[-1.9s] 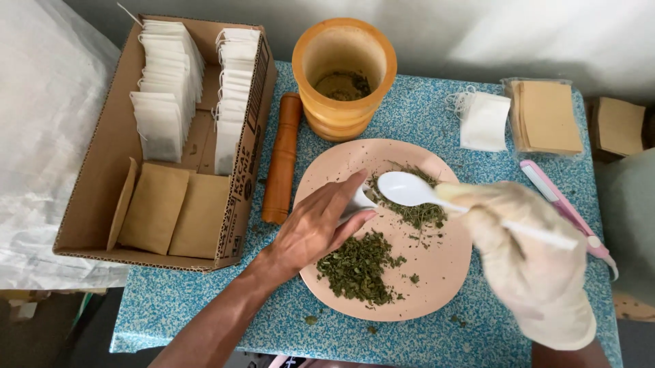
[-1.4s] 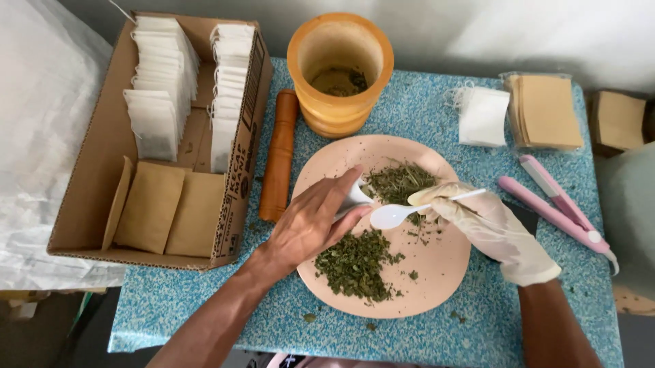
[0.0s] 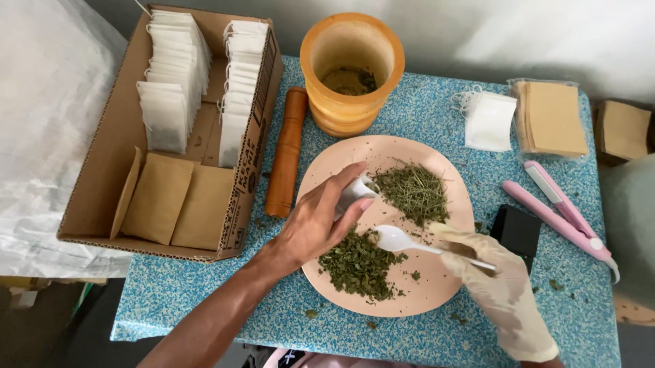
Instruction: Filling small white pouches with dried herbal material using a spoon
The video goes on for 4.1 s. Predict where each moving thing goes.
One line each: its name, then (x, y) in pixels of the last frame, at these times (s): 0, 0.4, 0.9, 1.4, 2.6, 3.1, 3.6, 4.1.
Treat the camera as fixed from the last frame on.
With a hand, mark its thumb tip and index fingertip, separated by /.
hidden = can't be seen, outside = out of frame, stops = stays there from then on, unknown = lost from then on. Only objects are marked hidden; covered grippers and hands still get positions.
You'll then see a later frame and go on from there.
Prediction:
small white drawstring pouch: (355, 193) (354, 194) (357, 207) (373, 200) (382, 210) (389, 198) (390, 193) (379, 196)
left hand: (365, 206)/(362, 167) (368, 205)/(357, 172) (377, 217)/(369, 174) (356, 199)/(371, 176) (367, 196)/(374, 192) (376, 212)/(375, 204) (373, 205)/(373, 194) (382, 214)/(381, 172)
right hand: (444, 261)/(442, 237) (445, 283)/(458, 259) (424, 249)/(424, 222) (394, 201)/(400, 199) (387, 210)/(397, 197) (373, 231)/(391, 204) (378, 215)/(396, 201) (391, 232)/(385, 219)

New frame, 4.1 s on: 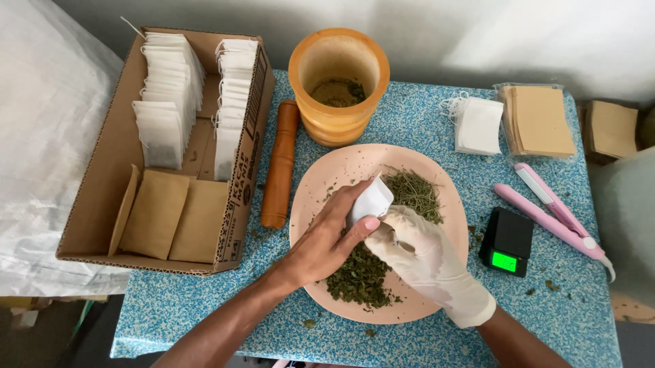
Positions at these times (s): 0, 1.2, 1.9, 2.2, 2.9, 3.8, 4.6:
white plastic spoon: hidden (414, 259) (439, 242) (426, 243) (410, 240) hidden hidden
small white drawstring pouch: (370, 203) (367, 223) (360, 226) (370, 234) (357, 234) (358, 249) (359, 253)
left hand: (373, 221)/(371, 179) (374, 244)/(371, 197) (367, 241)/(370, 207) (372, 252)/(374, 209) (350, 204)/(365, 194) (355, 216)/(363, 200) (359, 216)/(368, 199)
right hand: (385, 238)/(378, 225) (411, 271)/(422, 262) (439, 262)/(437, 242) (418, 257)/(415, 235) (410, 260)/(400, 234) (395, 264)/(382, 247) (390, 263)/(383, 248)

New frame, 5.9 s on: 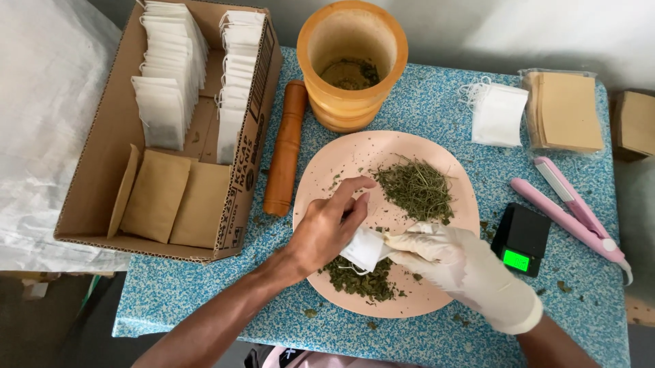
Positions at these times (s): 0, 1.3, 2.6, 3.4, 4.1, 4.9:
small white drawstring pouch: (362, 248) (357, 240) (364, 243) (376, 226) (373, 234) (382, 240)
left hand: (366, 208)/(374, 186) (359, 202)/(363, 181) (362, 205)/(369, 187) (367, 204)/(376, 181) (369, 206)/(376, 185) (384, 266)/(401, 219)
right hand: (401, 257)/(387, 251) (435, 263)/(422, 246) (412, 261)/(401, 242) (417, 243)/(413, 221) (426, 254)/(403, 241) (419, 252)/(409, 233)

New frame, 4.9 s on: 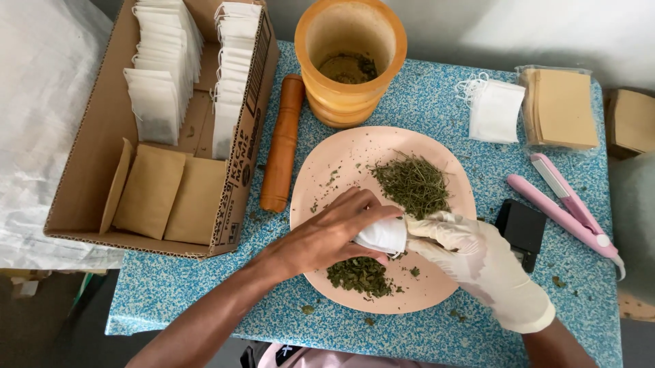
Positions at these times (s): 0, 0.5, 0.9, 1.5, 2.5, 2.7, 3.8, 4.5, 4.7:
white plastic spoon: hidden hidden (416, 243) (419, 243) (425, 244) (425, 245) (429, 249) (441, 239) (441, 235)
small white drawstring pouch: (381, 235) (380, 234) (383, 235) (383, 238) (383, 235) (384, 241) (382, 237) (377, 227) (375, 223)
left hand: (383, 261)/(400, 214) (384, 258)/(399, 212) (380, 250)/(398, 215) (378, 252)/(397, 218) (376, 255)/(400, 214) (371, 258)/(405, 218) (372, 253)/(400, 211) (369, 244)/(394, 202) (363, 242)/(391, 197)
right hand: (417, 248)/(408, 229) (437, 239)/(405, 236) (431, 256)/(416, 231) (452, 249)/(414, 243) (435, 256)/(422, 237) (417, 253)/(410, 232) (442, 262)/(432, 244) (461, 250)/(436, 237) (448, 250)/(442, 229)

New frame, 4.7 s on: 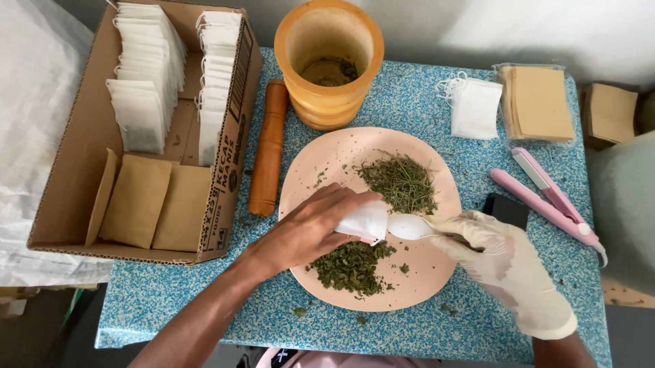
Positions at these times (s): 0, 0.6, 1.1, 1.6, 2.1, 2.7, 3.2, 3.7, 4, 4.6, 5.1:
white plastic spoon: (429, 231) (409, 239) (407, 242) (404, 239) (408, 239) (409, 223) (437, 227) (420, 215) (400, 225) hidden hidden
small white drawstring pouch: (363, 222) (371, 232) (368, 237) (368, 236) (368, 233) (352, 210) (353, 209) (356, 209) (359, 206) (374, 208) (375, 205)
left hand: (352, 241)/(378, 195) (345, 245)/(380, 206) (356, 252)/(385, 213) (358, 255)/(386, 213) (352, 245)/(381, 210) (358, 231)/(367, 183) (356, 230)/(364, 181) (357, 231)/(366, 178) (367, 234)/(369, 175) (358, 206)/(367, 197) (358, 203)/(366, 196)
right hand: (436, 246)/(430, 225) (438, 245)/(408, 240) (418, 254)/(411, 235) (415, 252)/(414, 230) (421, 251)/(414, 228) (411, 236)/(412, 218) (443, 241)/(444, 228) (427, 232)/(424, 212) (405, 236)/(402, 215) (386, 208)/(389, 190) (378, 207)/(385, 178)

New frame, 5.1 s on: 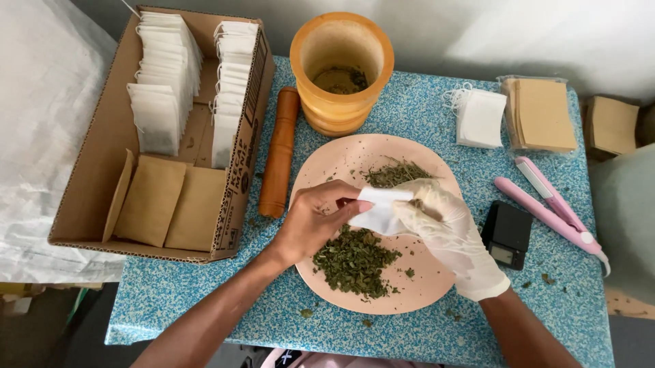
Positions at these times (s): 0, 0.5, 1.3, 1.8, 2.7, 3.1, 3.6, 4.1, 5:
small white drawstring pouch: (382, 210) (388, 200) (399, 195) (394, 199) (383, 195) (382, 197) (390, 196) (392, 197) (385, 195)
left hand: (365, 207)/(373, 200) (367, 209)/(373, 205) (372, 212)/(373, 203) (371, 214)/(372, 209) (372, 214)/(365, 211) (381, 214)/(377, 213) (374, 219)/(371, 219) (373, 218)/(380, 216) (374, 215)/(372, 211)
right hand: (385, 211)/(391, 184) (370, 220)/(386, 196) (377, 220)/(391, 199) (374, 227)/(389, 202) (377, 220)/(388, 200) (370, 226)/(384, 208) (383, 222)/(394, 197) (379, 225)/(394, 195) (373, 224)/(385, 207)

